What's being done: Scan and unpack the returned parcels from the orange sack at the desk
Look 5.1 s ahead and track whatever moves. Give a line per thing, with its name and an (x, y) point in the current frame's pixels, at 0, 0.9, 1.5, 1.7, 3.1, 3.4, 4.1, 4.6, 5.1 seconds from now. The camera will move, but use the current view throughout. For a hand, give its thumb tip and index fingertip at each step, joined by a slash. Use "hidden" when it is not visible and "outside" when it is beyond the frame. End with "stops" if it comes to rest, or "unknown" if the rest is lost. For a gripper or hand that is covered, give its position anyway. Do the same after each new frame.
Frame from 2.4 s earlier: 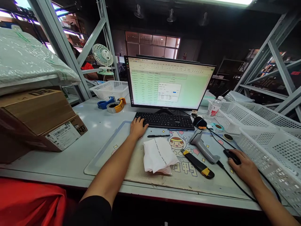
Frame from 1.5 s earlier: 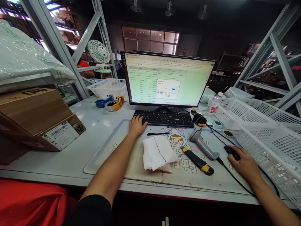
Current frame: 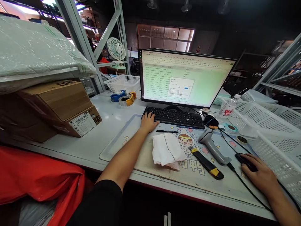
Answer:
white tissue-wrapped packet: (168, 150) (168, 150) (168, 150) (168, 150) (168, 150) (168, 150) (168, 150) (168, 150) (166, 159)
left hand: (158, 121)/(154, 114) (160, 123)/(157, 116) (159, 121)/(156, 114) (159, 121)/(156, 114) (159, 121)/(156, 115) (160, 123)/(157, 115) (162, 123)/(159, 116) (162, 121)/(159, 118) (170, 149)/(167, 142)
right hand: (243, 163)/(240, 155) (242, 160)/(242, 153) (242, 159)/(241, 152) (243, 160)/(241, 152) (241, 162)/(240, 155) (241, 161)/(240, 153) (240, 159)/(238, 152) (239, 162)/(242, 153) (260, 156)/(262, 148)

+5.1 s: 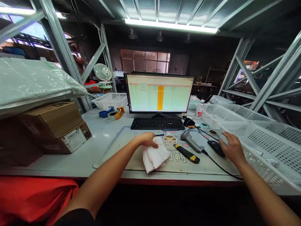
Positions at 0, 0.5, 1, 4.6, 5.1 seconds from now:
white tissue-wrapped packet: (155, 156) (170, 198) outside hidden hidden
left hand: (157, 147)/(155, 143) (171, 198)/(164, 186) outside unknown
right hand: (219, 139)/(220, 133) (168, 202)/(169, 186) outside unknown

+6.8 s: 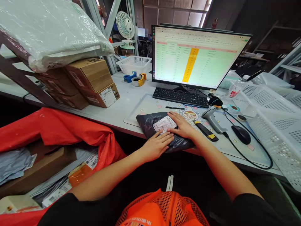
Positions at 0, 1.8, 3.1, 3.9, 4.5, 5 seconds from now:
black and yellow utility knife: (206, 131) (206, 131) (206, 131) (231, 116) (202, 129) (210, 136)
black plastic mailer bag: (165, 131) (171, 134) (169, 131) (176, 108) (163, 127) (160, 129)
left hand: (168, 146)/(175, 138) (171, 129)/(161, 112) (172, 149)/(173, 127) (155, 100)/(158, 98) (157, 110)/(153, 105) (166, 113)/(166, 113)

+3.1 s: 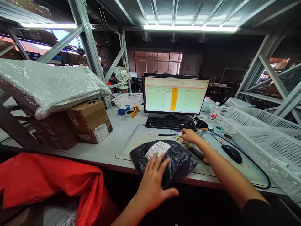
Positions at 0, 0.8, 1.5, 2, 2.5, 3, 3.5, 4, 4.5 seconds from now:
black and yellow utility knife: (198, 154) (207, 140) (196, 153) (204, 159) stops
black plastic mailer bag: (165, 160) (168, 136) (158, 157) (155, 160) (154, 154) (150, 184) hidden hidden hidden
pale yellow cloth with white wrapping: hidden hidden hidden hidden (159, 148) (162, 164) (176, 216) (164, 144) (173, 154)
left hand: (171, 181)/(167, 156) (149, 132)/(151, 129) (151, 140)/(147, 135) (160, 141)/(159, 141) (149, 122)/(150, 120) (165, 148)/(161, 145) (177, 215)/(175, 206) (153, 139)/(148, 136) (162, 141)/(161, 138)
right hand: (183, 136)/(183, 135) (203, 148)/(196, 133) (199, 157)/(196, 150) (161, 151)/(160, 144) (167, 180)/(170, 184) (176, 188)/(172, 187) unknown

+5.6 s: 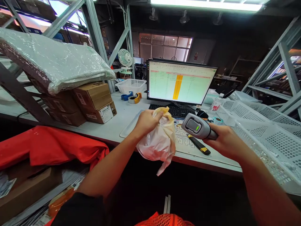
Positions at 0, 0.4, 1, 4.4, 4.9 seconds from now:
grey barcode scanner: (198, 127) (202, 128) (205, 131) stops
pale yellow cloth with white wrapping: (158, 138) (155, 141) (153, 143) hidden hidden
right hand: (202, 137)/(201, 133) (202, 133)/(205, 130) (182, 119)/(182, 115) (224, 141)/(226, 136) (222, 142)/(223, 134)

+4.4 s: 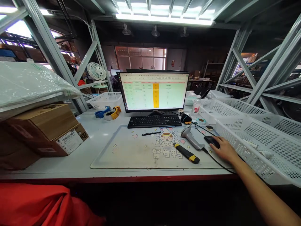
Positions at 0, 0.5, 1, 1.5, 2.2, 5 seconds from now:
small cream box with orange tape: hidden hidden (112, 136) (140, 143) (138, 144) (140, 141)

